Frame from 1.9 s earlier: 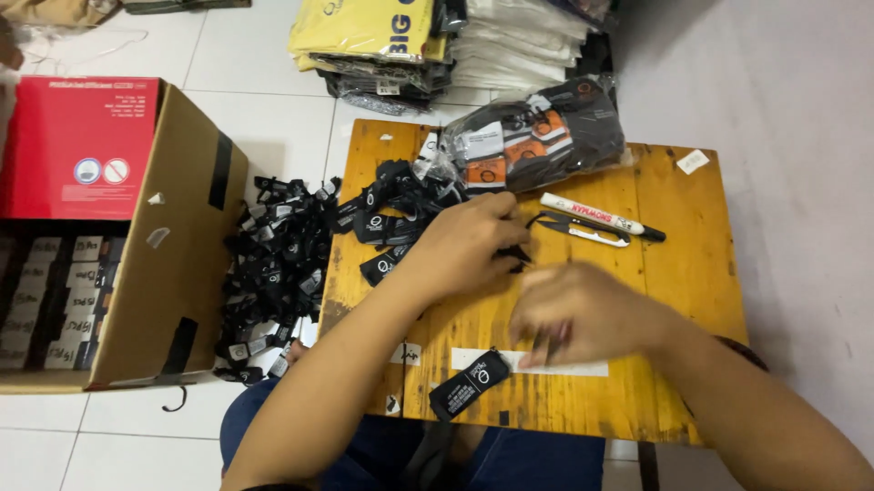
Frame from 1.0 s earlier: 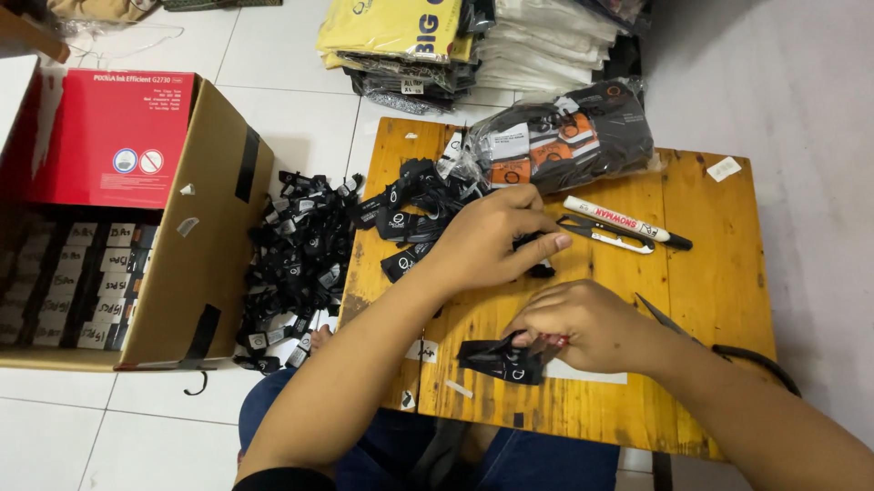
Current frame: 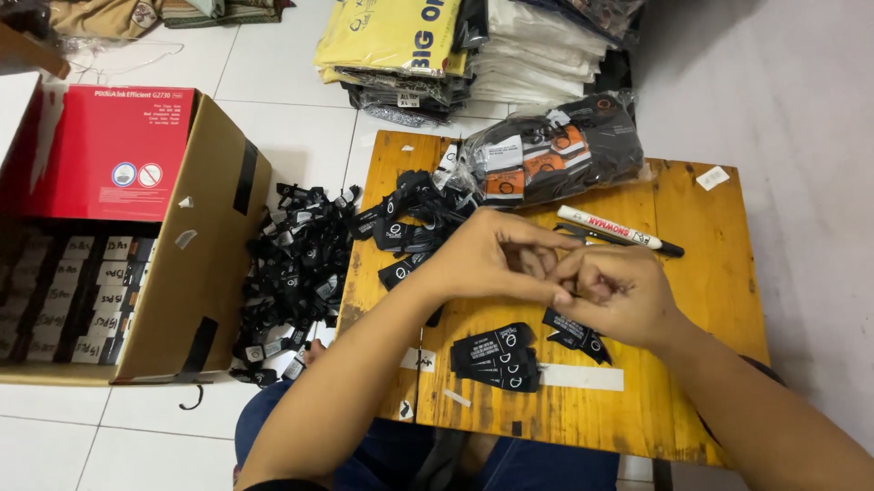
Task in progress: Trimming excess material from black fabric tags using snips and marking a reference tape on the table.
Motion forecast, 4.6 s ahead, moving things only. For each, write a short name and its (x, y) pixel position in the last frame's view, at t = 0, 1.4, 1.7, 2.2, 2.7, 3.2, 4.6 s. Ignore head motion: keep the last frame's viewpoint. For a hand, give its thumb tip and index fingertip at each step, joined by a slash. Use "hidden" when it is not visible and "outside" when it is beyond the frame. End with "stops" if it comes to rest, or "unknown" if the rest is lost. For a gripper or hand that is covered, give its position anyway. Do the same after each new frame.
red-handled thread snips: hidden (588, 232) (593, 249) (581, 249) stops
black fabric tag: hidden (534, 195) (535, 217) (538, 220) (537, 221) stops
left hand: (563, 303)/(576, 255) (528, 201)/(541, 191) (567, 218)/(565, 215) stops
right hand: (545, 296)/(604, 307) (602, 218)/(570, 241) (598, 227)/(568, 256) (588, 233)/(560, 267) (591, 240)/(569, 273) (589, 234)/(573, 274) (579, 226)/(570, 271)

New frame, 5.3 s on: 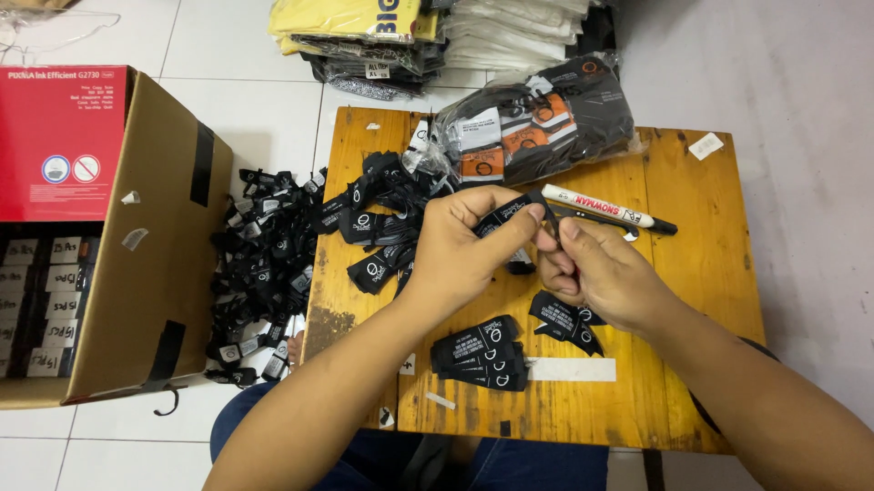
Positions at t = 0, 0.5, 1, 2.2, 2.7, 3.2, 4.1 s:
red-handled thread snips: (559, 236) (558, 235) (558, 236) (569, 245) (565, 238) (567, 240) (582, 233)
black fabric tag: (509, 213) (510, 214) (511, 214) (515, 216) stops
left hand: (547, 208)/(551, 207) (548, 208)/(551, 211) (550, 211)/(554, 210) (552, 210)/(558, 214) (553, 209)/(558, 214) (558, 224)/(562, 229) (553, 216)/(555, 229)
right hand: (565, 217)/(555, 263) (566, 219)/(559, 263) (565, 217)/(562, 262) (569, 216)/(561, 263) (571, 217)/(564, 264) (571, 217)/(561, 266) (587, 197)/(563, 257)

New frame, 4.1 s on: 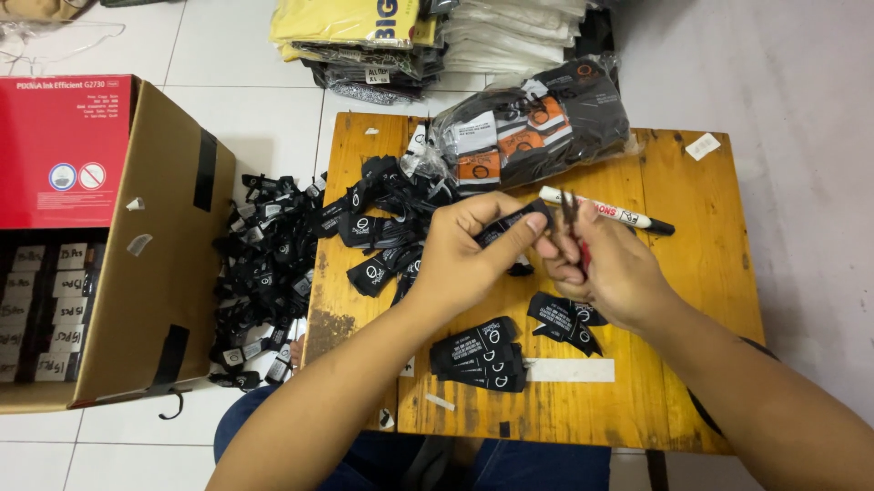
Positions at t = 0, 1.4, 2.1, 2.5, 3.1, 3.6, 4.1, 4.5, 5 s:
red-handled thread snips: (576, 235) (633, 207) (627, 209) (628, 203) (623, 211) (611, 208) (559, 226) (557, 222) (554, 219)
black fabric tag: (512, 222) (528, 224) (527, 226) (530, 226) (525, 234) (526, 236) (504, 215) stops
left hand: (545, 217)/(547, 231) (551, 215)/(551, 234) (554, 222)/(554, 232) (551, 225)/(558, 232) (550, 231)/(550, 248) (549, 229)/(553, 243) (531, 204)/(541, 216) stops
right hand: (580, 198)/(558, 258) (582, 213)/(574, 209) (575, 224)/(570, 218) (581, 218)/(576, 212) (572, 224)/(564, 220) (576, 237)/(564, 230) (574, 211)/(540, 255) (574, 206)/(554, 264) (571, 208)/(560, 266)

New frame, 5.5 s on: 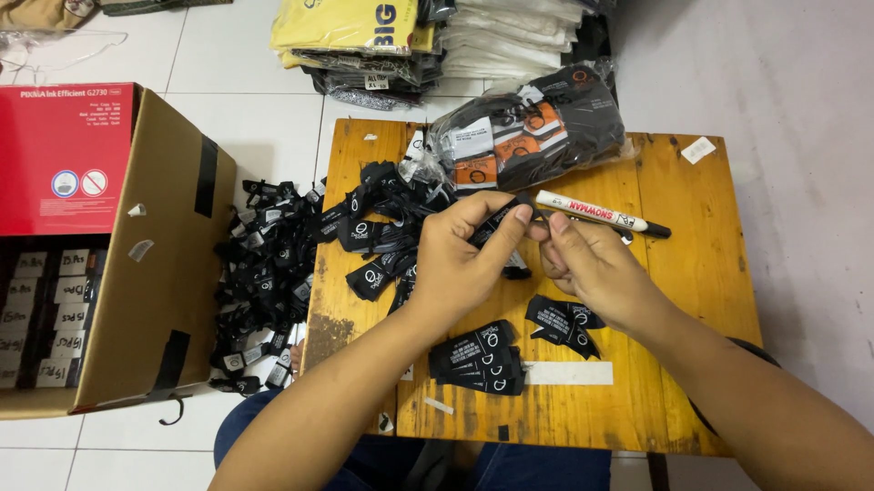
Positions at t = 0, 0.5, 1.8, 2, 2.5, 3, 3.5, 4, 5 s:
red-handled thread snips: (548, 220) (549, 220) (551, 228) (555, 232) (555, 230) (556, 229) (558, 228) (555, 230) (616, 215)
black fabric tag: (498, 220) (497, 218) (508, 226) (517, 233) (519, 234) (520, 233) (519, 232) (519, 231) (520, 223)
left hand: (524, 205)/(535, 214) (522, 202)/(535, 211) (542, 219)/(550, 232) (542, 229)/(549, 246) (550, 230)/(559, 240) (549, 228)/(558, 241) (548, 225)/(557, 238) (549, 227)/(558, 240) (540, 232)/(541, 224)
right hand: (560, 208)/(553, 265) (563, 209)/(559, 266) (570, 203)/(557, 263) (567, 208)/(553, 269) (569, 207)/(553, 264) (570, 203)/(554, 265) (573, 203)/(558, 264) (568, 207)/(561, 266) (554, 227)/(559, 214)

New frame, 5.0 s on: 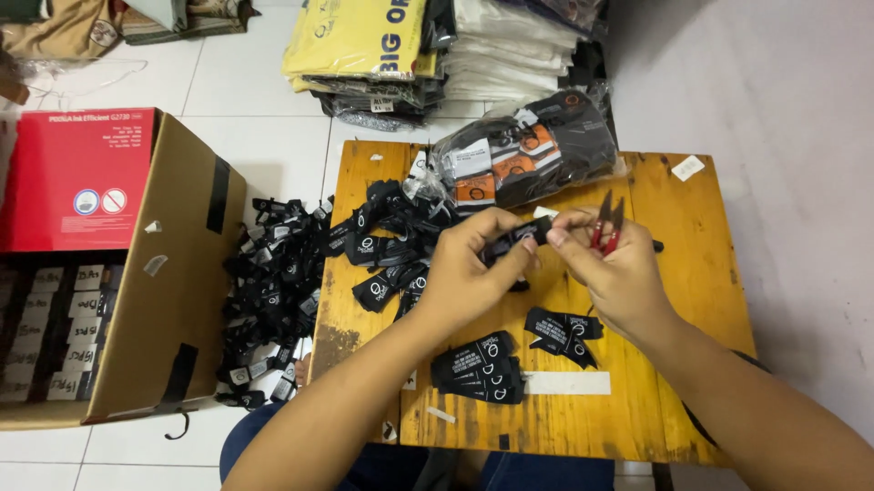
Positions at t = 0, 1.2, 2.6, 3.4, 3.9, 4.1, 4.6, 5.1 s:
red-handled thread snips: (606, 229) (595, 237) (602, 217) (553, 247) stops
black fabric tag: (516, 237) (520, 253) (499, 232) (517, 249) stops
left hand: (535, 245)/(536, 237) (509, 261)/(521, 243) (518, 229)/(526, 244) (539, 245)/(550, 253) (538, 244)/(556, 255) (534, 243)/(549, 252) (538, 245)/(553, 258) (534, 246)/(549, 262)
right hand: (549, 241)/(553, 228) (533, 247)/(535, 234) (576, 221)/(564, 226) (563, 224)/(540, 279) (561, 223)/(546, 280) stops

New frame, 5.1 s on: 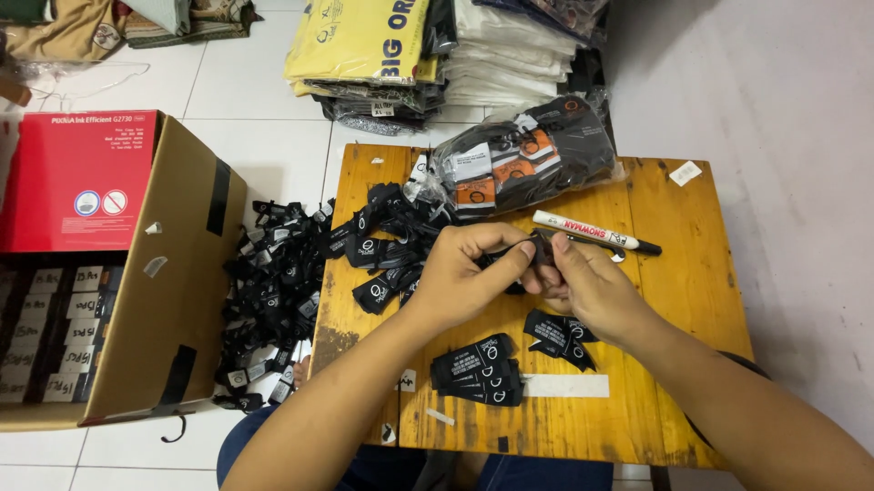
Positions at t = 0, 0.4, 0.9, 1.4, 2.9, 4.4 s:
black fabric tag: (515, 250) (511, 251) (511, 251) (508, 255) (501, 234) (500, 238)
left hand: (535, 248)/(549, 263) (531, 247)/(545, 262) (530, 250)/(539, 264) (531, 253)/(536, 273) (526, 233)/(536, 229) (520, 243)/(528, 239)

